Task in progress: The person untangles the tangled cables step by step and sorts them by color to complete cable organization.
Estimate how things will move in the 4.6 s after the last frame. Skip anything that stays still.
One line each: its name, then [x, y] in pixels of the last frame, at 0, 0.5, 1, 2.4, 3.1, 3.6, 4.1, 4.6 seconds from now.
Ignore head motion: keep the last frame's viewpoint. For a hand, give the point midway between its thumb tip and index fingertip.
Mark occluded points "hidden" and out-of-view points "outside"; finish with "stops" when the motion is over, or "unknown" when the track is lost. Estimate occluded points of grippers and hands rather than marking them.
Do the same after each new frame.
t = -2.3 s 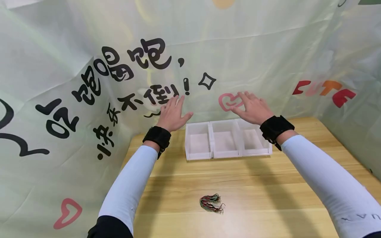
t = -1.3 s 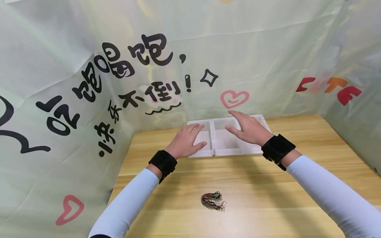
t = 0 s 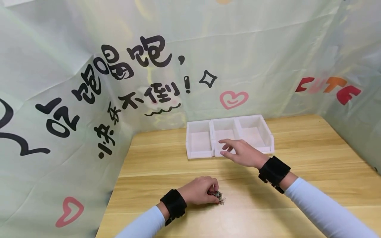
bundle of tangled colored wires: [217, 196] [213, 167] [211, 156] [208, 157] [202, 152] [209, 153] [189, 153] [195, 151]
thin red wire: hidden hidden hidden hidden [220, 143] [241, 131] [258, 122] [266, 119]
left hand: [221, 198] [221, 166] [218, 148] [214, 144] [205, 149] [212, 147] [191, 150] [198, 148]
right hand: [223, 148] [219, 156] [220, 160] [214, 151] [231, 136] [214, 157] [266, 124] [272, 119]

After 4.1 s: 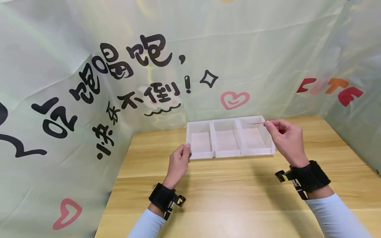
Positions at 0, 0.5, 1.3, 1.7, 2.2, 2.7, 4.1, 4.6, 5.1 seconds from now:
bundle of tangled colored wires: [190, 155] [196, 153] [193, 157] [197, 163] [202, 163] [204, 164] [205, 160] [204, 158] [197, 155]
thin red wire: [262, 124] [270, 120] [257, 120] [257, 127] [256, 131] stops
left hand: [192, 152] [198, 149] [204, 152] [206, 152] [208, 149] [210, 149] [218, 159] [214, 160] [208, 154]
right hand: [269, 126] [274, 120] [261, 122] [261, 123] [247, 131] [228, 144] [229, 143] [212, 158] [231, 142]

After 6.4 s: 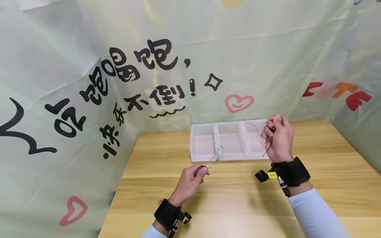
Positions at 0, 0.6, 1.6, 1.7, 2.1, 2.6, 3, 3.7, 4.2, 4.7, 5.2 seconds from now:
bundle of tangled colored wires: [199, 171] [197, 166] [193, 167] [192, 167] [193, 167] [195, 168] [197, 168] [198, 171] [197, 171] [197, 169] [187, 166]
thin black wire: [272, 134] [254, 130] [236, 129] [232, 135] [231, 145] stops
thin green wire: [217, 152] [214, 146] [209, 147] [208, 146] [210, 146] [213, 147] [215, 148] [218, 152] [211, 164] [220, 152] [229, 141]
left hand: [212, 172] [210, 166] [205, 166] [205, 166] [206, 166] [208, 166] [210, 166] [212, 169] [211, 169] [211, 166] [199, 164]
right hand: [276, 119] [249, 117] [234, 124] [234, 124] [234, 123] [233, 126] [230, 130] [219, 141] [213, 161] [211, 165] [232, 141]

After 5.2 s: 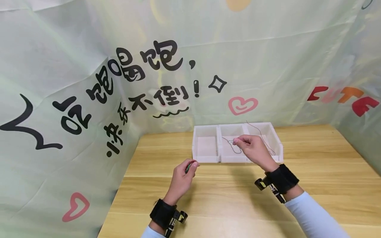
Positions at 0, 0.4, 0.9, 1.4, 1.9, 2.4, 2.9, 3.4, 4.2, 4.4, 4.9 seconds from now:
bundle of tangled colored wires: [189, 167] [194, 170] [193, 170] [191, 171] [189, 171] [190, 171] [195, 170] stops
thin green wire: [232, 143] [233, 139] [226, 138] [216, 144] [210, 141] [210, 146] stops
left hand: [202, 165] [200, 162] [198, 161] [196, 161] [194, 161] [196, 162] [199, 161] [200, 160] [207, 160] [208, 163] [203, 164]
right hand: [235, 143] [238, 140] [231, 138] [218, 142] [214, 137] [217, 137] [216, 142] [212, 149] [207, 165] [210, 166] [216, 155]

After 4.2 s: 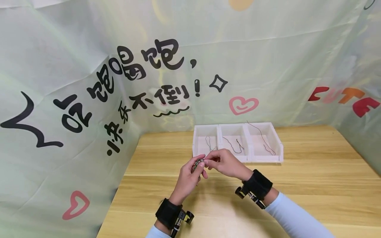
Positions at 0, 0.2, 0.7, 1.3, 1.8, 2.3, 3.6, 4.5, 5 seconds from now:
bundle of tangled colored wires: [197, 165] [197, 166] [195, 167] [198, 166] [198, 165] [206, 171] [197, 172] [194, 171] [196, 169]
thin green wire: hidden hidden [210, 154] [210, 159] [210, 163] [213, 158] [227, 137] [215, 134] [206, 149]
left hand: [207, 160] [209, 162] [204, 163] [206, 164] [201, 161] [212, 166] [205, 169] stops
right hand: [207, 165] [210, 166] [217, 154] [206, 166] [217, 166] [218, 154] [229, 126] [216, 124] [215, 127]

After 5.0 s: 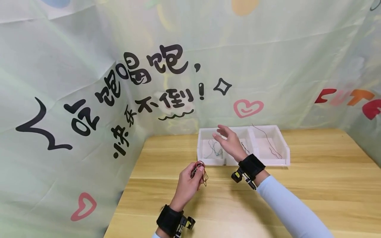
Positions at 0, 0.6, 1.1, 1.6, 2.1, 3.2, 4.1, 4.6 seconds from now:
bundle of tangled colored wires: [201, 172] [202, 171] [204, 172] [205, 171] [205, 172] [202, 172] [208, 171] [212, 173]
left hand: [207, 169] [209, 166] [208, 166] [209, 167] [210, 169] [207, 169] [211, 166] [217, 169]
right hand: [219, 130] [219, 137] [216, 148] [211, 161] [210, 164] [211, 176] [232, 154] [218, 168]

